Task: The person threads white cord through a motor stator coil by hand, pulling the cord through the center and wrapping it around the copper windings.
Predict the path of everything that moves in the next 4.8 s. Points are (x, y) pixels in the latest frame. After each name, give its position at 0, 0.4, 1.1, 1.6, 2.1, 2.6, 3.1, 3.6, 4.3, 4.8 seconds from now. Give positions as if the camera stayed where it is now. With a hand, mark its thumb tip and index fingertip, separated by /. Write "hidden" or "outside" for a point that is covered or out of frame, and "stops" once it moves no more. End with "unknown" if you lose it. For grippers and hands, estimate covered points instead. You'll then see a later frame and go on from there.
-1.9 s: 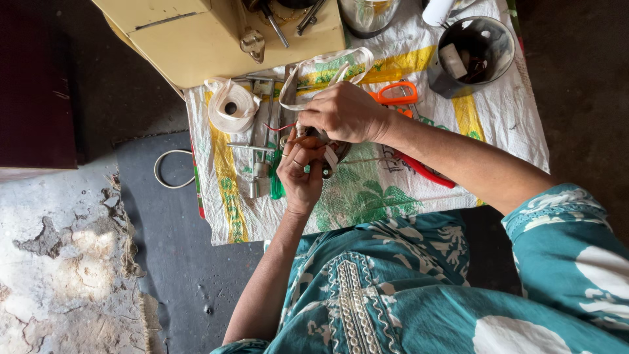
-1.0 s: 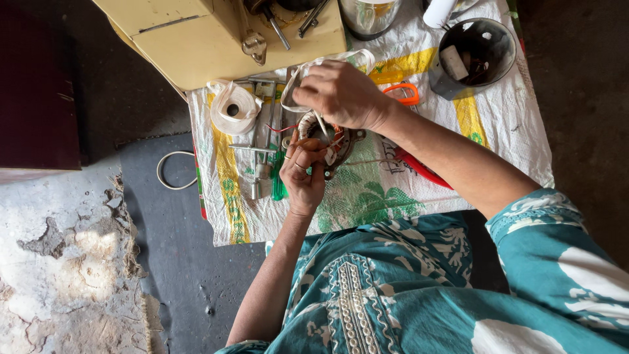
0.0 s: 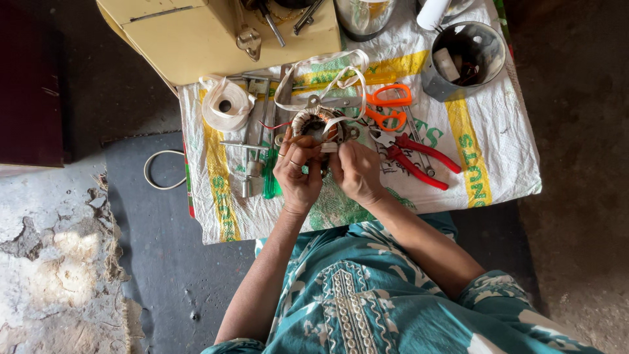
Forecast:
left hand: (315, 152)/(317, 151) (316, 151)/(316, 152) (315, 151)/(317, 150) (317, 152)/(317, 151) (317, 151)/(318, 152) (317, 153)/(318, 151) (318, 151)/(319, 151) (315, 156)/(320, 152) (320, 141)/(323, 135) (328, 132)/(327, 116)
right hand: (337, 148)/(341, 151) (334, 166)/(344, 162) (335, 154)/(339, 165) (332, 160)/(342, 156) (338, 160)/(342, 158) (337, 155)/(343, 165) (333, 157)/(341, 166) (335, 144)/(341, 158) (333, 148)/(335, 155) (329, 149)/(332, 157)

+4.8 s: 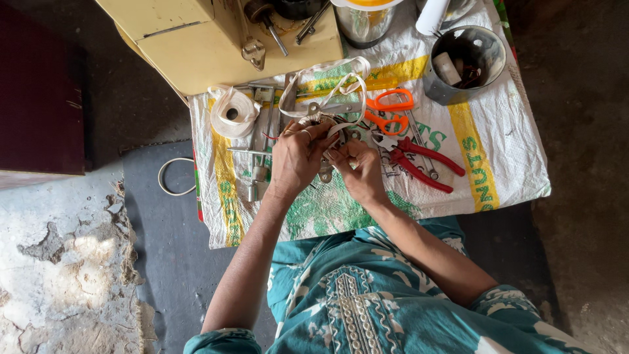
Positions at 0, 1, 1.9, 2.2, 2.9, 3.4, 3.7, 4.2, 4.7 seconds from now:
left hand: (329, 138)/(328, 123) (304, 126)/(304, 99) (317, 142)/(324, 125) (322, 145)/(330, 135) (321, 142)/(331, 127) (311, 137)/(317, 123) (311, 134)/(311, 128) (314, 141)/(330, 127) (322, 141)/(324, 134)

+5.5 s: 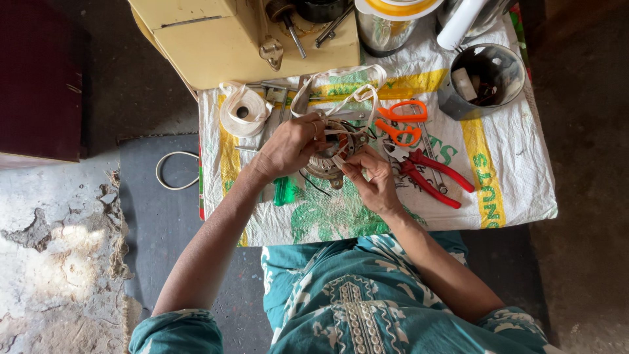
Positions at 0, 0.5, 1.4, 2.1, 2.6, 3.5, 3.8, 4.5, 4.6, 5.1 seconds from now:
left hand: (323, 145)/(317, 139) (329, 146)/(324, 139) (327, 146)/(328, 133) (322, 144)/(328, 130) (327, 144)/(327, 134) (330, 145)/(332, 134) (329, 142)/(331, 136) (341, 144)/(334, 142) (343, 143)/(337, 137) (332, 137)/(328, 136)

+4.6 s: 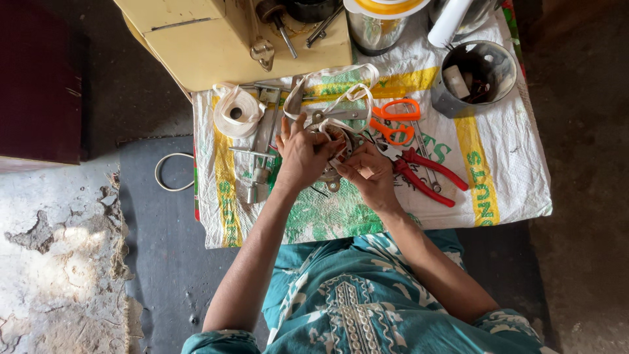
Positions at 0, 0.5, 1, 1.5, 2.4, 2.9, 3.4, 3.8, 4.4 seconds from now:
left hand: (340, 146)/(333, 139) (328, 140)/(325, 139) (317, 141)/(304, 129) (329, 171)/(332, 158) (328, 172)/(336, 158) (332, 174)/(336, 160) (331, 173)/(334, 161) (330, 171)/(336, 157) (327, 177)/(330, 169)

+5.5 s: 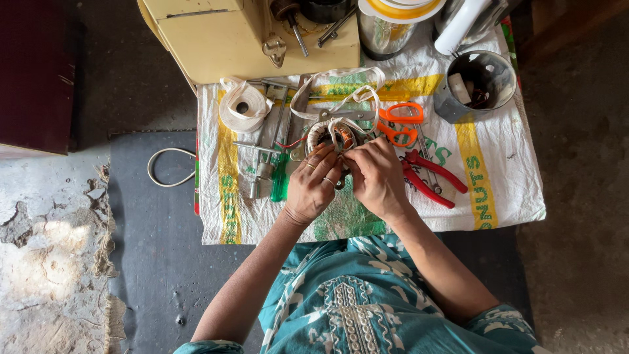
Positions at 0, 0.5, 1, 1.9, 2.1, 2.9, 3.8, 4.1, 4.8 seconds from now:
right hand: (351, 159)/(349, 155) (353, 160)/(351, 156) (345, 155)/(349, 154) (348, 168)/(350, 167) (355, 165)/(355, 165) (357, 165)/(355, 164) (335, 136)/(332, 138) (323, 140)/(330, 134) (331, 128)/(334, 123)

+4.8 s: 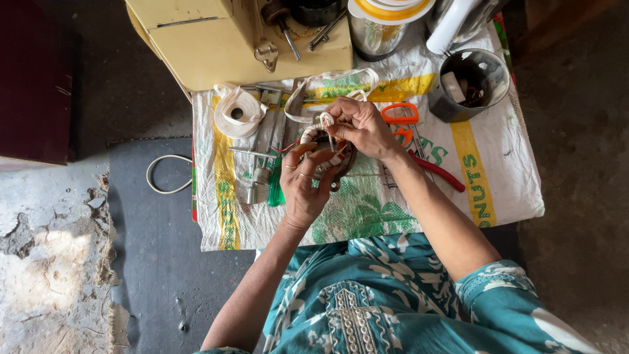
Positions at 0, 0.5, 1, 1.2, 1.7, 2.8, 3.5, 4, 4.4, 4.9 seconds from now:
long white cord: (334, 96) (332, 110) (335, 113) (334, 111) (332, 112) (332, 110) (330, 105) (332, 106) (327, 52) (290, 60)
left hand: (332, 167)/(328, 152) (323, 181)/(323, 168) (327, 174)/(329, 160) (328, 174)/(330, 160) (322, 174)/(330, 165) (329, 177)/(329, 167) (329, 159)/(319, 149) (334, 158)/(330, 145) (331, 152)/(327, 148) (322, 135)/(317, 138)
right hand: (325, 131)/(327, 126) (328, 145)/(334, 141) (326, 140)/(333, 142) (327, 140)/(332, 143) (329, 141)/(334, 143) (327, 132)/(332, 136) (328, 134)/(332, 136) (336, 87)/(332, 78) unknown

